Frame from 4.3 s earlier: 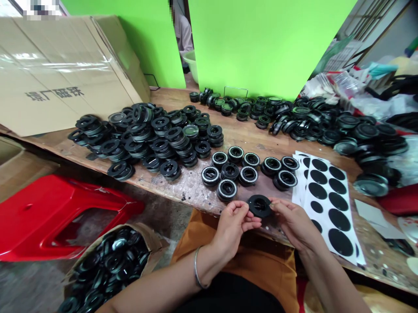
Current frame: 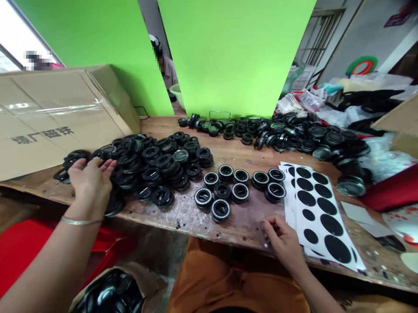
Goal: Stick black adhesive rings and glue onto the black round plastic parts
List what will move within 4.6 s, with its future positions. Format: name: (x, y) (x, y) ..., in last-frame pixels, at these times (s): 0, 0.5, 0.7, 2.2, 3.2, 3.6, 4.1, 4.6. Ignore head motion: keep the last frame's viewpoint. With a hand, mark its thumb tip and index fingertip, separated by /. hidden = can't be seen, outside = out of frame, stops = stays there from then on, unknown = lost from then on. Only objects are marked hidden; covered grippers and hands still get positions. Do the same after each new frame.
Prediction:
black round plastic part: (223, 191) (222, 191) (221, 186) (262, 225) stops
thin white adhesive ring: hidden hidden hidden hidden (284, 221) (261, 226) stops
white backing paper square: (376, 228) (376, 228) (376, 228) (403, 225) (378, 246) stops
left hand: (99, 152)/(89, 154) (221, 221)/(218, 204) (222, 216)/(219, 201) (262, 234)/(256, 210) (260, 240)/(251, 217) (258, 240)/(256, 227) (259, 240)/(254, 222) (258, 240)/(259, 226)
right hand: (264, 222)/(265, 230) (229, 196)/(225, 196) (223, 192)/(223, 190) (415, 236)/(406, 225) (293, 214)/(286, 212) (267, 218)/(260, 215) (263, 218)/(267, 224) (268, 217)/(269, 223)

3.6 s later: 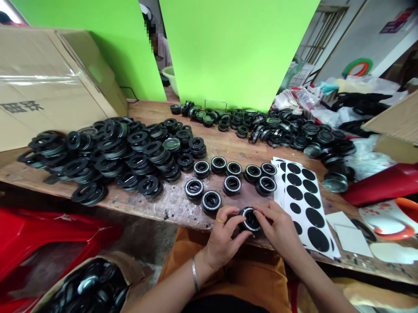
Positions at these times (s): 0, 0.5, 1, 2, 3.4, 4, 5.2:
white backing paper square: (353, 240) (353, 240) (353, 240) (353, 240) (342, 222) hidden hidden
left hand: (247, 232)/(246, 220) (248, 232)/(244, 214) (247, 232)/(248, 218) (248, 216)/(242, 207) (248, 227)/(257, 211) (249, 225)/(256, 209) (307, 242)/(310, 226)
right hand: (257, 210)/(250, 207) (254, 211)/(256, 216) (258, 210)/(258, 215) (329, 225)/(323, 222) (341, 224)/(339, 207) unknown

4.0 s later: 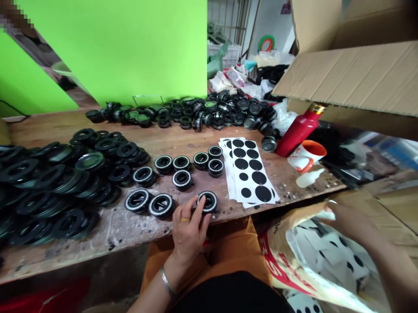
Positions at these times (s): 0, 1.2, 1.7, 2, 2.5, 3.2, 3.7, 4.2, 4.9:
black adhesive ring: (263, 193) (262, 195) (265, 200) (278, 200) (258, 198) (277, 209) (238, 234) (199, 210) (210, 207)
left hand: (205, 215)/(204, 199) (255, 205)/(255, 191) (255, 205)/(255, 191) (255, 207)/(254, 191) (253, 210)/(252, 195) (257, 216)/(253, 196) (231, 254)/(232, 245) (198, 221)/(198, 218) (198, 204)/(197, 210)

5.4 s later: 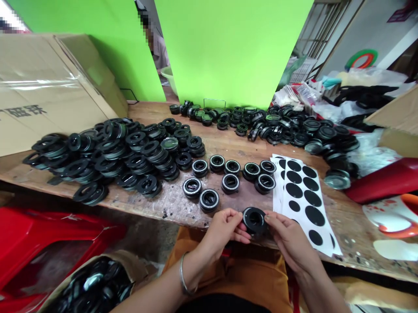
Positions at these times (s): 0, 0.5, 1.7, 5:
left hand: (246, 211)/(242, 220) (244, 211)/(241, 219) (248, 213)/(243, 211) (190, 232)/(194, 228)
right hand: (265, 215)/(261, 215) (262, 213)/(256, 214) (262, 215)/(267, 226) unknown

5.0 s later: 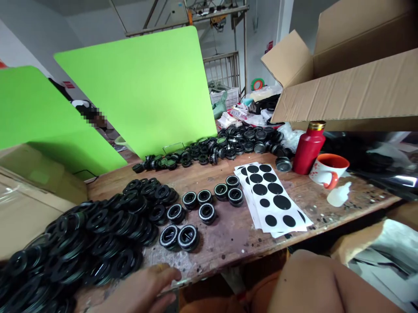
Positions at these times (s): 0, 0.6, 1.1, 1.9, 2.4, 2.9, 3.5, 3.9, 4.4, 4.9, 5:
black round plastic part: (188, 237) (188, 237) (188, 237) (188, 237) (188, 237) (188, 237) (188, 237) (188, 237) (187, 240) (221, 240) (224, 239)
black adhesive ring: (282, 202) (282, 202) (282, 202) (282, 202) (282, 202) (299, 213) (242, 236) (210, 235) (229, 216) (234, 229) (231, 233)

